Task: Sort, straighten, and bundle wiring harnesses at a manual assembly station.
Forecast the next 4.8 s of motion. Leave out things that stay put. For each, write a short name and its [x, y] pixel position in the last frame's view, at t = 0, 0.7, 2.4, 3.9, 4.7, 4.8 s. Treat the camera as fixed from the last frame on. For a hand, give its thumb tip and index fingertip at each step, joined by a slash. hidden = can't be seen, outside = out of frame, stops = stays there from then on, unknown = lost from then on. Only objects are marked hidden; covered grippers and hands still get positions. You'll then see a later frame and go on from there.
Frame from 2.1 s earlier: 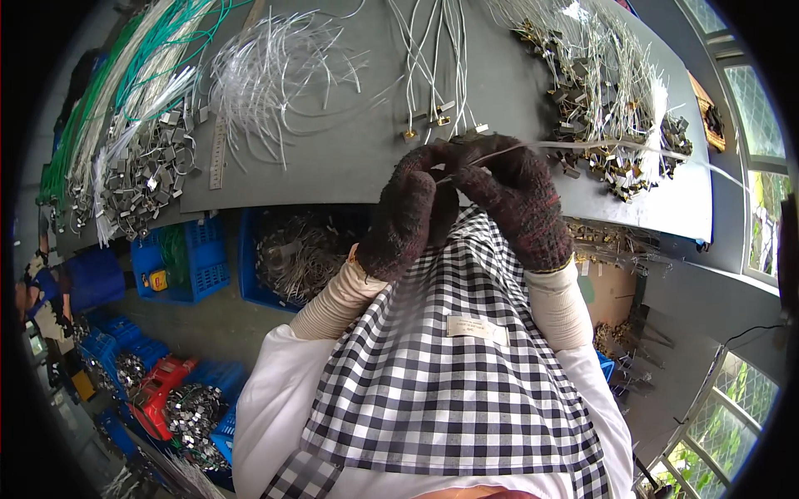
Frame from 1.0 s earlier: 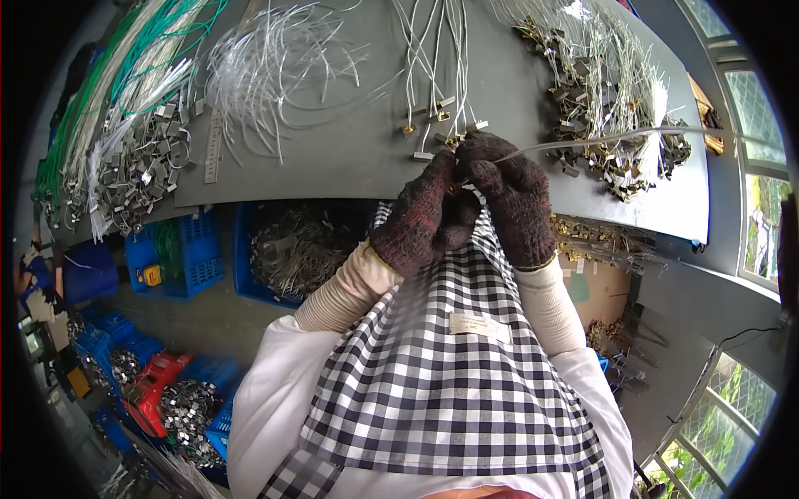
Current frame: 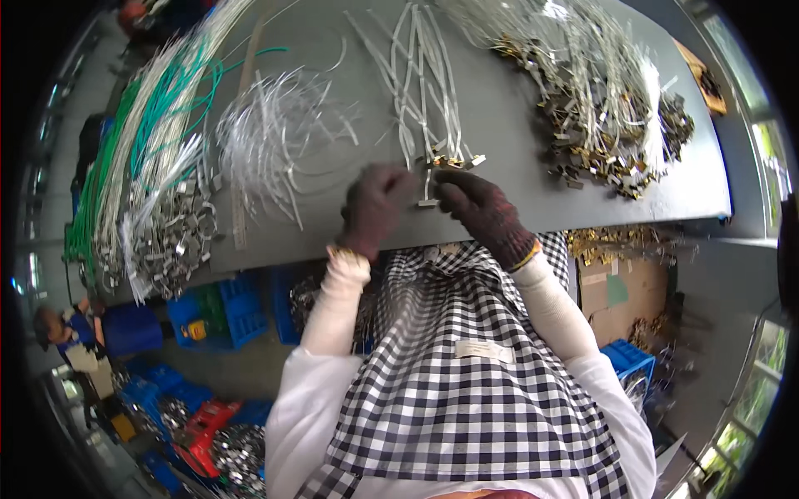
wire with brass terminal: hidden hidden [451, 204] [455, 203] [516, 163] [526, 166]
clear plastic sleeve: [375, 143] [673, 211] [555, 179] [585, 136] [540, 123] [543, 142]
left hand: [411, 182]/[404, 177] [550, 144]/[552, 133] [357, 278]/[347, 281] [346, 266]/[345, 268] [463, 214]/[471, 211] [480, 230]/[482, 199]
right hand: [443, 191]/[436, 178] [649, 229]/[642, 218] [477, 182]/[463, 174] [626, 128]/[615, 118] [484, 196]/[469, 187] [487, 205]/[469, 192]

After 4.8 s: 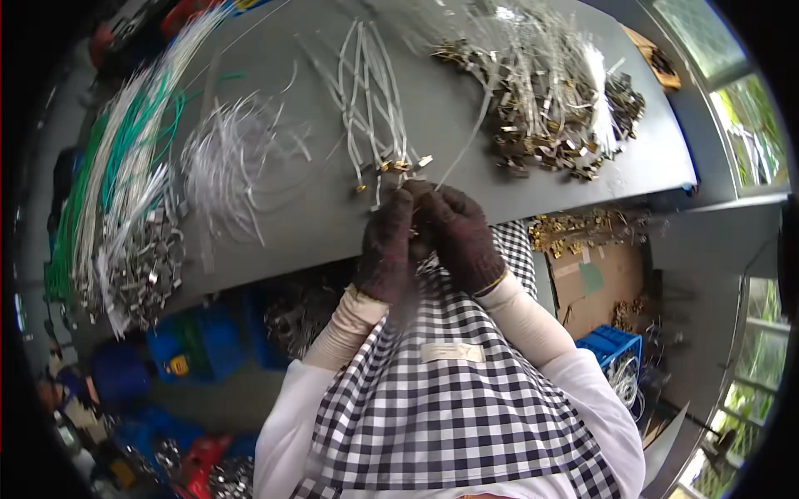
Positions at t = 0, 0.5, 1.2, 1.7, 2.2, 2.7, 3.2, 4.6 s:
wire with brass terminal: [459, 156] [434, 143] hidden hidden hidden hidden hidden hidden
wire with brass terminal: hidden hidden hidden hidden [504, 124] [503, 137] [511, 149] [524, 154]
clear plastic sleeve: [474, 131] [444, 128] hidden hidden hidden hidden hidden hidden
clear plastic sleeve: hidden hidden [325, 131] [585, 164] [586, 190] [571, 180] [564, 174] [543, 158]
left hand: [420, 221]/[420, 193] [368, 180]/[408, 180] [347, 165]/[350, 173] [497, 162]/[487, 143] [495, 172]/[480, 155] [488, 163]/[489, 146] [490, 181]/[497, 157] [505, 200]/[505, 174]
right hand: [428, 199]/[411, 190] [406, 176]/[399, 170] [409, 186]/[403, 184] [567, 174]/[550, 167] [554, 194]/[543, 191] [527, 203]/[514, 204] [506, 201]/[491, 196] [494, 198]/[488, 188]

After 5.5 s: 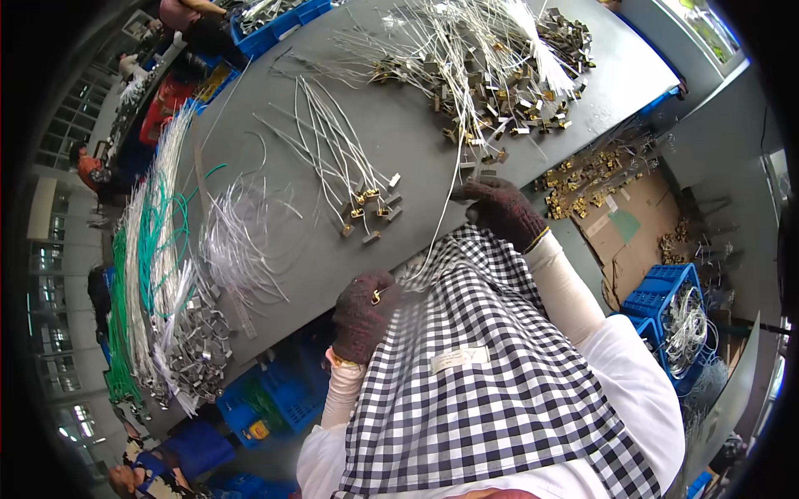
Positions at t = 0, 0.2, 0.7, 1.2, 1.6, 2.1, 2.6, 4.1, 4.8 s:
wire with brass terminal: [447, 206] [427, 218] [359, 248] [382, 237] [379, 237] [382, 236] [404, 233] [336, 147] hidden
clear plastic sleeve: hidden hidden hidden [445, 110] [453, 107] [459, 106] [446, 146] [328, 127] hidden
left hand: [394, 289]/[388, 283] [392, 281]/[385, 277] [314, 344]/[310, 350] [330, 332]/[329, 338] [323, 332]/[324, 339] [324, 332]/[323, 338] [351, 323]/[350, 323] [330, 206]/[325, 205] [408, 211]/[398, 203]
right hand: [466, 210]/[457, 191] [440, 198]/[433, 191] [451, 133]/[445, 117] [457, 97]/[448, 91] [447, 104]/[445, 95] [453, 104]/[457, 93] [452, 108]/[448, 116] [359, 180]/[359, 163] [399, 193]/[392, 194]

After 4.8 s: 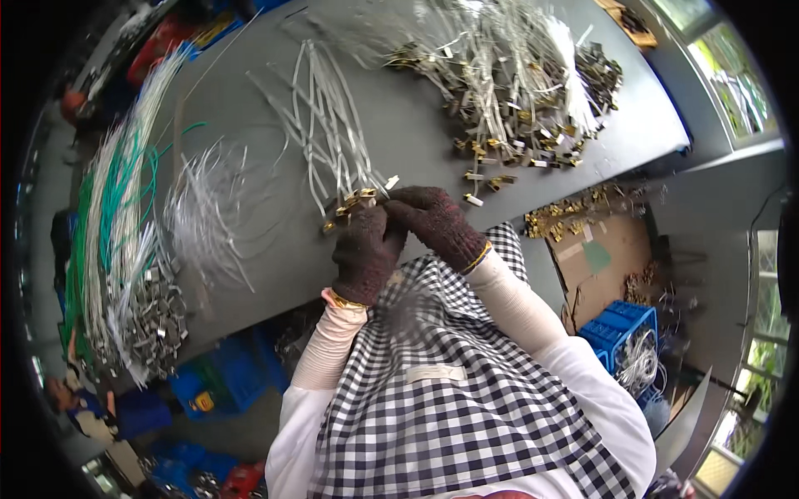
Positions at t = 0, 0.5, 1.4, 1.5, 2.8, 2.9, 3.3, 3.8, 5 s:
wire with brass terminal: hidden [468, 161] [365, 244] [367, 242] [398, 216] [392, 203] [383, 176] [379, 154] [297, 151]
clear plastic sleeve: hidden [628, 184] [458, 122] [462, 121] [448, 98] [426, 86] [404, 98] [385, 118] hidden
left hand: [403, 223]/[394, 211] [480, 210]/[459, 188] [303, 331]/[310, 338] [303, 330]/[309, 337] [338, 317]/[350, 319] [344, 311]/[358, 315] [363, 290]/[378, 282] [350, 270]/[355, 241] [305, 247]/[302, 236]
right hand: [399, 203]/[389, 200] [556, 195]/[554, 188] [480, 107]/[466, 107] [481, 106]/[470, 106] [430, 124]/[413, 135] [401, 155]/[389, 166] [353, 242]/[350, 243] [347, 242]/[339, 234] [371, 229]/[354, 215]

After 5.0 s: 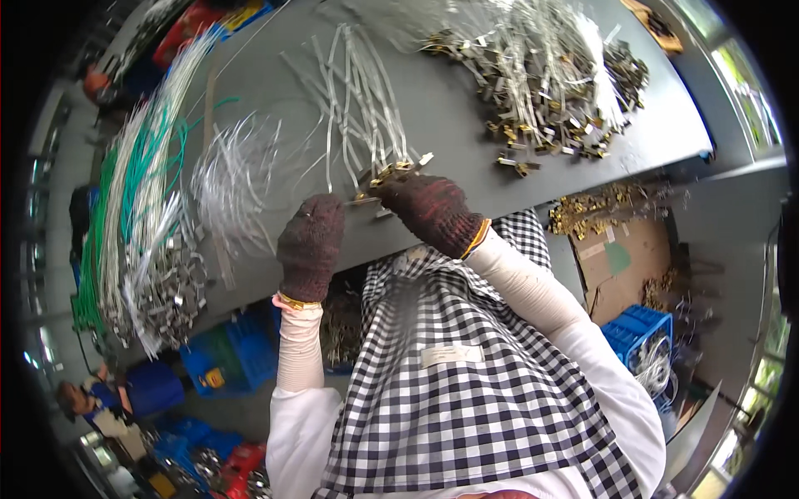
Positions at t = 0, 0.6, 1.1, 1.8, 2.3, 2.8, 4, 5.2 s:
wire with brass terminal: hidden hidden [492, 145] [388, 213] [400, 202] [420, 185] [350, 127] hidden
clear plastic sleeve: [356, 202] [635, 174] [576, 176] [499, 111] [519, 105] [497, 102] [344, 116] hidden
left hand: [334, 217]/[332, 205] [496, 172]/[493, 154] [460, 224]/[456, 218] [327, 291]/[334, 293] [322, 286]/[330, 285] [348, 275]/[355, 278] [353, 194]/[371, 182] [447, 141]/[447, 120]
right hand: [402, 201]/[386, 187] [600, 188]/[592, 180] [491, 188]/[489, 174] [513, 80]/[502, 74] [548, 85]/[533, 76] [492, 114]/[477, 115] [374, 175]/[377, 165] [561, 176]/[556, 166]

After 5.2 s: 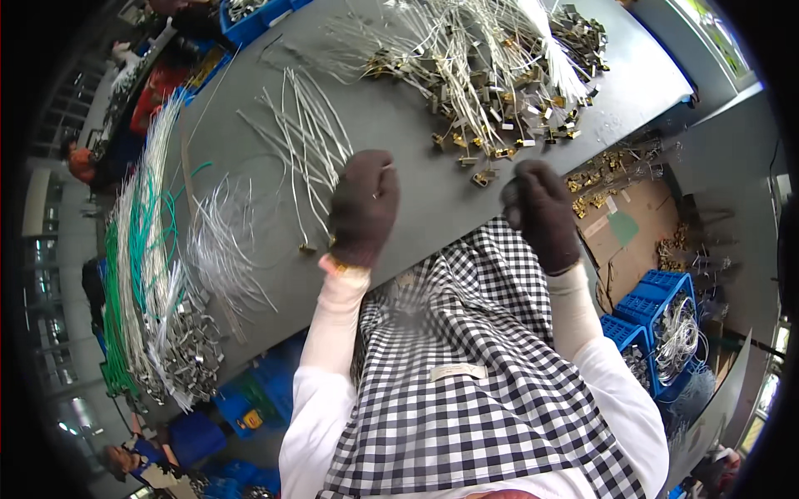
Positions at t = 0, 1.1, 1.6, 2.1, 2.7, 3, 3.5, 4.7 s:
wire with brass terminal: hidden [447, 130] [447, 174] [364, 241] [379, 252] [373, 248] [369, 247] [368, 241]
clear plastic sleeve: hidden hidden hidden [417, 117] [433, 130] [448, 110] [450, 109] [391, 116]
left hand: [393, 174]/[387, 154] [429, 210]/[424, 199] [418, 259]/[407, 250] [334, 338]/[330, 343] [329, 355]/[329, 361] [330, 352]/[330, 358] [324, 351]/[327, 356] [351, 330]/[351, 329]
right hand: [517, 178]/[511, 168] [436, 174]/[429, 162] [447, 179]/[445, 169] [414, 139]/[411, 134] [445, 131]/[436, 119] [464, 93]/[454, 87] [466, 87]/[456, 87] [395, 81]/[383, 82]

